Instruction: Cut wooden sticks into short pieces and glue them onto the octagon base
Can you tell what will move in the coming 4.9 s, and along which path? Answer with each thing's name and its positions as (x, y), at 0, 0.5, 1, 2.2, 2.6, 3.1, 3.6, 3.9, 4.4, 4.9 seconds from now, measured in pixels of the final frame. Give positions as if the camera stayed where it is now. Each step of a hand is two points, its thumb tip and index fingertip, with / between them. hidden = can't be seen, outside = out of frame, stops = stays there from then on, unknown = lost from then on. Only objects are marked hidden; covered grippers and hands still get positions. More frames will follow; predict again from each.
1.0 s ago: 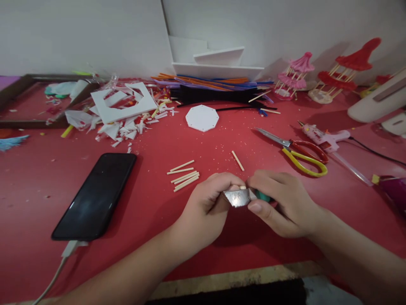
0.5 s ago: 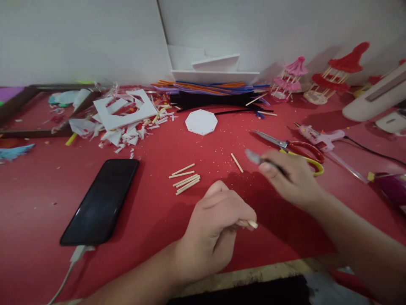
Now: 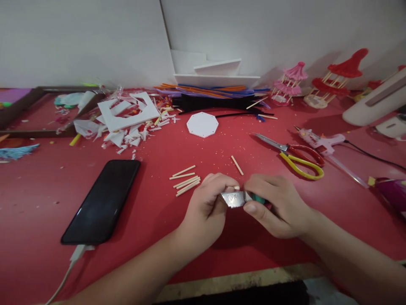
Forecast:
utility knife with green and black handle: (256, 198) (257, 198) (259, 203) (274, 203) (274, 219) (256, 200) (257, 196) (257, 196) (259, 197) (259, 201)
short wooden stick: (232, 189) (234, 192) (235, 198) (240, 197) (231, 188) (231, 184) (235, 189) (235, 190) (236, 191) (234, 196)
left hand: (226, 193)/(237, 201) (228, 195)/(239, 205) (230, 200)/(239, 212) (240, 195)/(244, 210) (242, 188)/(231, 174) (236, 187)/(236, 186) (224, 201)/(240, 195) (226, 200)/(239, 193) (230, 197)/(241, 194) (228, 198)/(240, 200)
right hand: (243, 206)/(256, 206) (246, 207)/(257, 206) (247, 217)/(260, 212) (245, 203)/(246, 190) (249, 202)/(246, 204) (251, 218)/(240, 198) (246, 204)/(254, 203) (246, 204)/(256, 205) (248, 206)/(257, 207) (246, 211)/(261, 212)

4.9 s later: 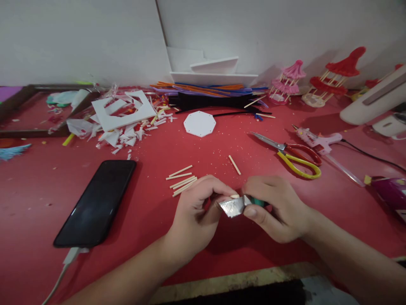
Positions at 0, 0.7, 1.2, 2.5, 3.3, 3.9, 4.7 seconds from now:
utility knife with green and black handle: (256, 202) (253, 193) (256, 197) (256, 197) (256, 194) (262, 203) (266, 176)
short wooden stick: (231, 197) (225, 186) (230, 192) (231, 192) (228, 190) (233, 193) hidden
left hand: (225, 199)/(237, 201) (218, 192)/(232, 196) (221, 197)/(236, 200) (222, 195)/(235, 195) (221, 192)/(232, 196) (238, 190)/(238, 192) (186, 166)/(188, 172)
right hand: (243, 212)/(258, 213) (241, 200)/(248, 201) (243, 204)/(251, 203) (241, 207)/(251, 202) (241, 205)/(253, 202) (234, 214)/(233, 184) (255, 170)/(246, 160)

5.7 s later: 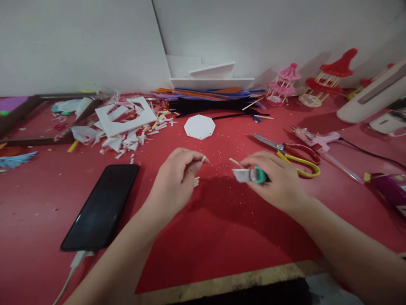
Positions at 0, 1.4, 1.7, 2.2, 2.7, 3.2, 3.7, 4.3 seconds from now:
utility knife with green and black handle: (259, 175) (266, 197) (266, 198) (263, 200) (271, 201) (272, 201) (271, 203) (275, 198)
short wooden stick: (236, 163) (244, 201) (244, 202) (242, 202) (242, 201) (244, 202) (245, 206) (249, 196)
short wooden stick: (202, 161) (242, 204) (237, 201) (239, 202) (239, 202) (240, 203) (242, 206) (226, 187)
left hand: (196, 165)/(204, 165) (253, 202)/(244, 196) (249, 198)/(241, 194) (251, 198)/(240, 196) (248, 197)/(240, 196) (249, 198)/(239, 198) (250, 202)/(242, 199) (234, 185)/(235, 179)
right hand: (248, 172)/(243, 168) (244, 229)/(239, 184) (245, 234)/(240, 186) (243, 232)/(238, 186) (247, 222)/(235, 182) (247, 229)/(237, 184) (248, 230)/(239, 190) (248, 225)/(245, 176)

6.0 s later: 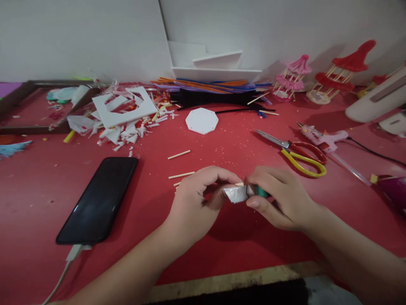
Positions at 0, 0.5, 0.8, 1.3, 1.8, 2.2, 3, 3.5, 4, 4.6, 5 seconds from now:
utility knife with green and black handle: (259, 191) (261, 193) (261, 193) (262, 197) (276, 193) hidden (263, 194) hidden hidden (335, 100) (325, 130)
short wooden stick: (237, 185) (239, 186) (239, 187) (238, 192) (234, 186) (226, 192) (234, 186) (237, 200) (184, 150) hidden hidden
short wooden stick: (179, 154) (179, 154) (179, 154) (179, 154) (179, 154) (179, 154) (179, 154) (179, 154) (180, 154) (181, 154) (198, 160)
bunch of short wooden sticks: (178, 183) (178, 183) (178, 183) (178, 183) (178, 183) (178, 183) (178, 183) (178, 183) (178, 183) (178, 183) (193, 179)
left hand: (223, 191)/(239, 189) (225, 191)/(241, 189) (225, 191)/(243, 189) (229, 188)/(242, 198) (221, 184)/(238, 192) (221, 184)/(232, 195) (219, 190)/(237, 192) (223, 190)/(240, 202) (180, 147)/(185, 150) (198, 180)/(176, 160) (193, 181)/(190, 184)
right hand: (247, 204)/(251, 195) (248, 206)/(252, 197) (248, 207)/(254, 199) (247, 210)/(261, 208) (244, 200)/(260, 201) (259, 168)/(270, 182) (240, 203)/(256, 204) (249, 179)/(261, 188) (257, 156)/(258, 143) (297, 136)/(297, 119) (299, 150)/(296, 135)

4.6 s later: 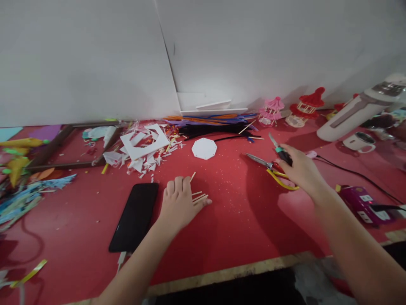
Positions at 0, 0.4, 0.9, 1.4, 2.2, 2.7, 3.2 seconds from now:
utility knife with green and black handle: (282, 153) (284, 165) (297, 176) (297, 176) (297, 176) (297, 176) hidden
short wooden stick: (192, 177) (206, 181) (206, 181) (204, 178) hidden hidden hidden
bunch of short wooden sticks: (199, 198) (205, 199) (200, 200) (192, 202) (203, 190) (219, 184) (272, 157)
left hand: (206, 197)/(189, 182) (203, 198)/(201, 201) (200, 198)/(206, 203) (198, 184)/(198, 192) (190, 186)/(209, 181) (217, 186)/(221, 180) (212, 161)/(195, 144)
right hand: (278, 159)/(278, 146) (282, 169)/(279, 156) (268, 168)/(261, 162) (204, 181)/(207, 180) (206, 197)/(207, 195) (210, 195)/(212, 198) (261, 160)/(273, 157)

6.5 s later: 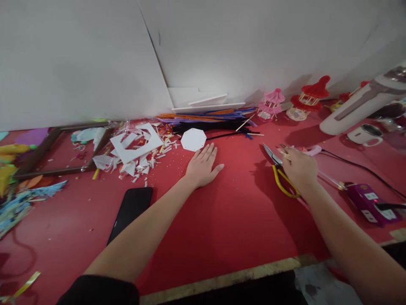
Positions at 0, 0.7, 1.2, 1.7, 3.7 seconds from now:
utility knife with green and black handle: (289, 165) (303, 182) stops
bunch of short wooden sticks: (283, 151) (200, 127) (258, 144) (253, 149) (250, 169)
white octagon base: (193, 140) (188, 136) (230, 142) (225, 147) (231, 169)
left hand: (223, 165)/(217, 148) (224, 165)/(218, 148) (180, 153)/(180, 138) (197, 178)/(198, 159) (161, 133)/(150, 110)
right hand: (281, 152)/(281, 151) (198, 132)/(201, 129) (243, 145)/(244, 141) (238, 150)/(240, 149) (147, 93)/(148, 79)

